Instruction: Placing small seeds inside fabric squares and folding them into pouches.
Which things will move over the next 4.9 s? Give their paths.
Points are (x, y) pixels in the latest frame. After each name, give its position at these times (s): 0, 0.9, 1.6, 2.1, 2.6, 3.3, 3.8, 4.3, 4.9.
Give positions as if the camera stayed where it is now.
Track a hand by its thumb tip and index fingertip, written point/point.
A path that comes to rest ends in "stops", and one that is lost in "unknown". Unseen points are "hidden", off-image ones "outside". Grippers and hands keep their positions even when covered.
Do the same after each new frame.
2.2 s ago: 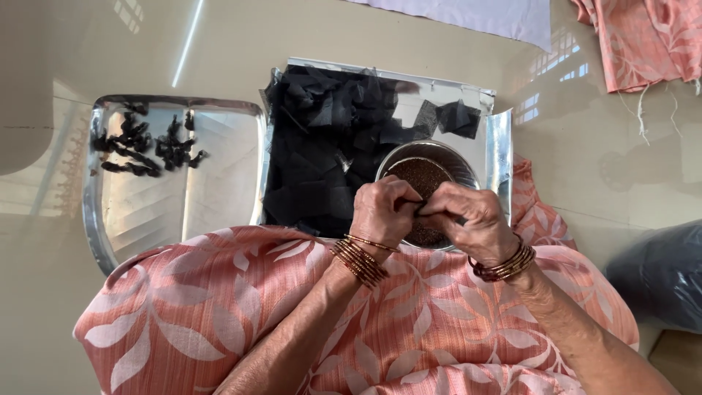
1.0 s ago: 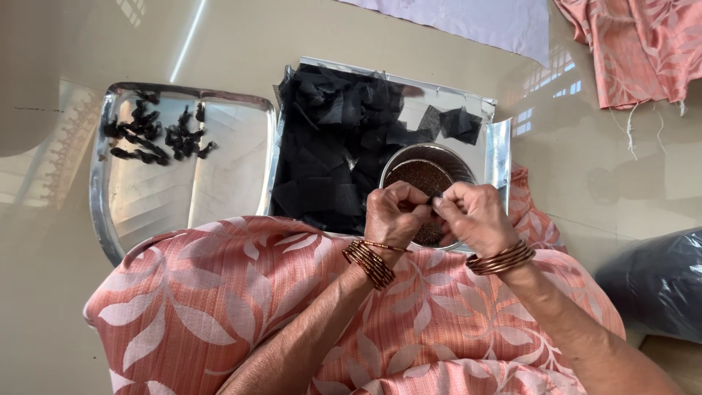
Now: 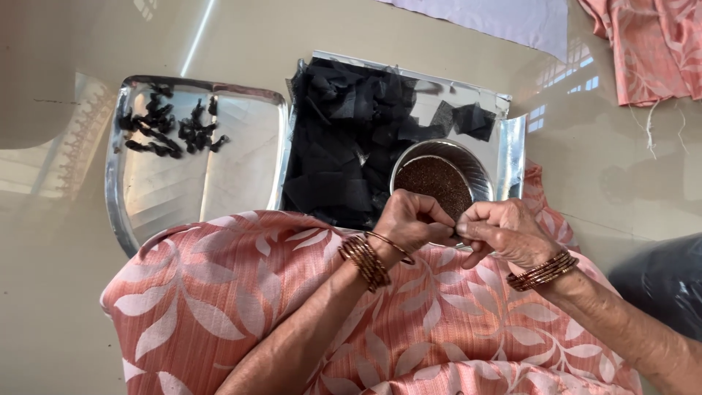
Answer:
black fabric seed pouch: (455, 233) (466, 247) (456, 246) (456, 231) (471, 235) (462, 237) (462, 262) (479, 243) (459, 223)
left hand: (448, 235)/(447, 230) (454, 247)/(463, 244) (450, 249)/(451, 241) (451, 233)/(454, 224) (459, 251)/(469, 216) (456, 235)/(457, 235) (458, 270)/(458, 262) (460, 258)/(469, 245) (446, 227)/(447, 228)
right hand: (459, 229)/(458, 236) (469, 244)/(463, 253) (465, 249)/(457, 243) (470, 238)/(466, 217) (494, 248)/(490, 245) (470, 238)/(472, 244) (484, 279)/(471, 261) (478, 241)/(479, 256) (478, 244)/(472, 228)

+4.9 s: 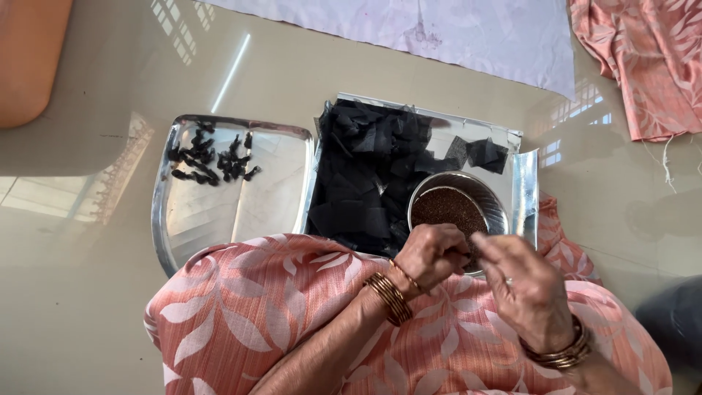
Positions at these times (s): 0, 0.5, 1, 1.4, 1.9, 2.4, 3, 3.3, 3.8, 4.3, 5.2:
black fabric seed pouch: (472, 247) (470, 265) hidden hidden hidden hidden hidden hidden hidden hidden hidden
black fabric square pouch: hidden hidden hidden (418, 194) (432, 206) (392, 208) (427, 217) (427, 214) (430, 228) (440, 228) (436, 231)
left hand: (460, 251)/(460, 252) (465, 271)/(464, 267) (220, 136)/(212, 136) (270, 126)/(256, 115) (426, 211)/(424, 205) (402, 207)/(399, 201) (416, 212)/(416, 210) (416, 215)/(418, 212) (426, 226)/(425, 222) (426, 226)/(425, 223) (419, 219)/(428, 220)
right hand: (491, 268)/(485, 252) (479, 266)/(474, 262) (354, 187)/(354, 187) (432, 193)/(426, 193) (448, 213)/(446, 211) (452, 188)/(447, 191) (438, 236)/(441, 233) (450, 231)/(448, 234) (435, 223)/(437, 222) (458, 221)/(454, 224) (450, 226)/(446, 225)

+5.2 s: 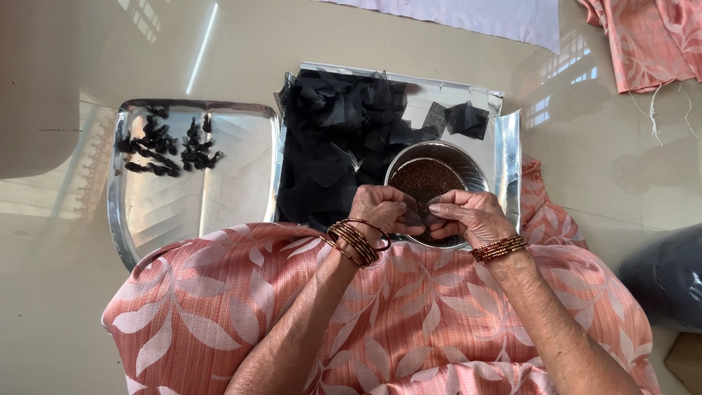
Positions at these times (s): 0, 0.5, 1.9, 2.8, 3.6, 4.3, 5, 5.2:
black fabric square pouch: (422, 213) (425, 213) (434, 200) (442, 214) (460, 235) (442, 257) (452, 239) (443, 241)
left hand: (404, 202)/(414, 202) (404, 203)/(414, 199) (433, 211)/(426, 176) (433, 210)/(432, 208) (448, 232)/(449, 229) (435, 255)/(439, 249) (442, 239)/(453, 234) (438, 253)/(445, 248)
right hand: (437, 207)/(433, 205) (449, 213)/(438, 206) (433, 210)/(426, 198) (451, 215)/(455, 223) (463, 230)/(461, 235) (472, 281)/(453, 255) (459, 240)/(460, 245) (465, 263)/(456, 240)

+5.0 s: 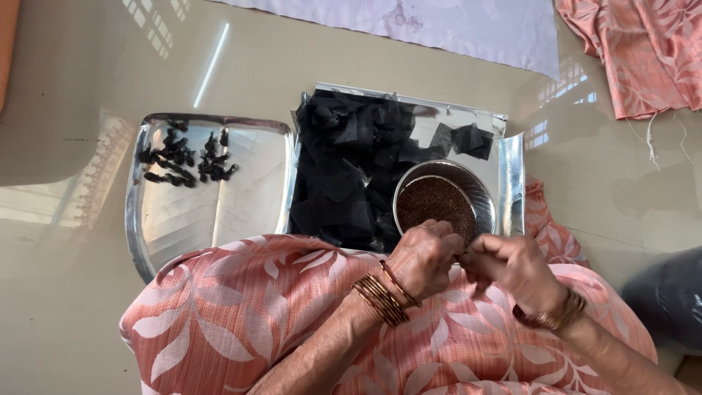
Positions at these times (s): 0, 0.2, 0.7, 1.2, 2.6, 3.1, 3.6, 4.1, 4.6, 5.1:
black fabric square pouch: (460, 258) (451, 260) (470, 258) (451, 279) (459, 289) (452, 251) (310, 180) (222, 135) (231, 150) (231, 150)
black fabric square: hidden hidden hidden hidden hidden hidden hidden (391, 182) (410, 193) (406, 198)
left hand: (450, 258)/(460, 253) (445, 271)/(452, 266) (461, 268)/(463, 250) (442, 279)/(447, 277) (452, 293)/(455, 287) (437, 257)/(449, 243) (339, 139)/(343, 132) (231, 149)/(223, 146) (409, 197)/(409, 188) (404, 205)/(390, 205)
right hand: (467, 259)/(466, 264) (472, 282)/(464, 259) (471, 253)/(470, 262) (477, 287)/(461, 271) (486, 300)/(468, 281) (454, 242)/(454, 256) (383, 139)/(393, 167) (402, 176)/(405, 184) (428, 203)/(423, 198) (416, 211)/(412, 194)

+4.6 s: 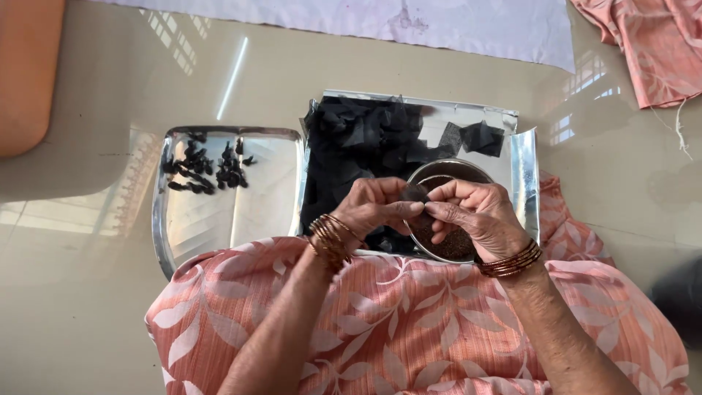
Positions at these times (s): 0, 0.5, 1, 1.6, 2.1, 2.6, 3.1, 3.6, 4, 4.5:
black fabric square: (416, 197) (412, 203) (360, 190) (418, 212) (424, 209) (437, 226) (440, 231) (446, 233) (445, 239) (445, 243)
left hand: (415, 201)/(415, 192) (411, 210)/(396, 210) (355, 222)/(344, 213) (398, 206)/(403, 197) (415, 217)/(414, 206) (428, 224)/(429, 214) (434, 234)/(440, 223) (434, 234)/(439, 224) (424, 231)/(430, 227) (427, 234)/(430, 232)
right hand: (434, 207)/(430, 202) (421, 216)/(418, 198) (367, 177)/(372, 174) (424, 191)/(420, 192) (443, 244)/(443, 242) (443, 217)/(443, 216) (443, 229)/(448, 232) (463, 225)/(456, 227) (460, 230)/(458, 230) (456, 235)/(455, 236)

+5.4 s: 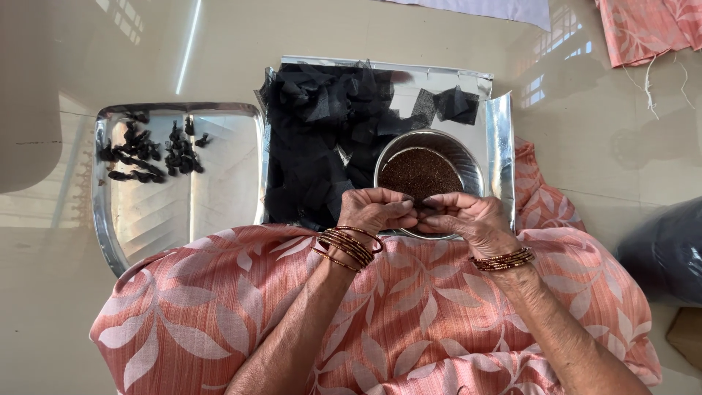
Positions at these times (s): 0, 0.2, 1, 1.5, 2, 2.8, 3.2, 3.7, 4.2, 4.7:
black fabric square: (421, 208) (422, 208) (423, 198) (425, 196) (427, 201) (441, 221) (442, 226) (441, 246) stops
left hand: (407, 200)/(407, 200) (410, 201)/(408, 202) (411, 199)/(415, 175) (418, 203)/(420, 196) (421, 203)/(422, 199) (426, 219)/(429, 212) (435, 231)/(432, 227) (429, 238)/(436, 233) (441, 257)/(443, 250) (433, 245)/(433, 242)
right hand: (435, 218)/(428, 203) (435, 211)/(431, 204) (427, 211)/(417, 194) (428, 203)/(430, 202) (427, 202)/(439, 207) (462, 229)/(457, 222) (453, 223)/(453, 226) (464, 262)/(445, 238) (454, 255)/(455, 250) (472, 269)/(451, 245)

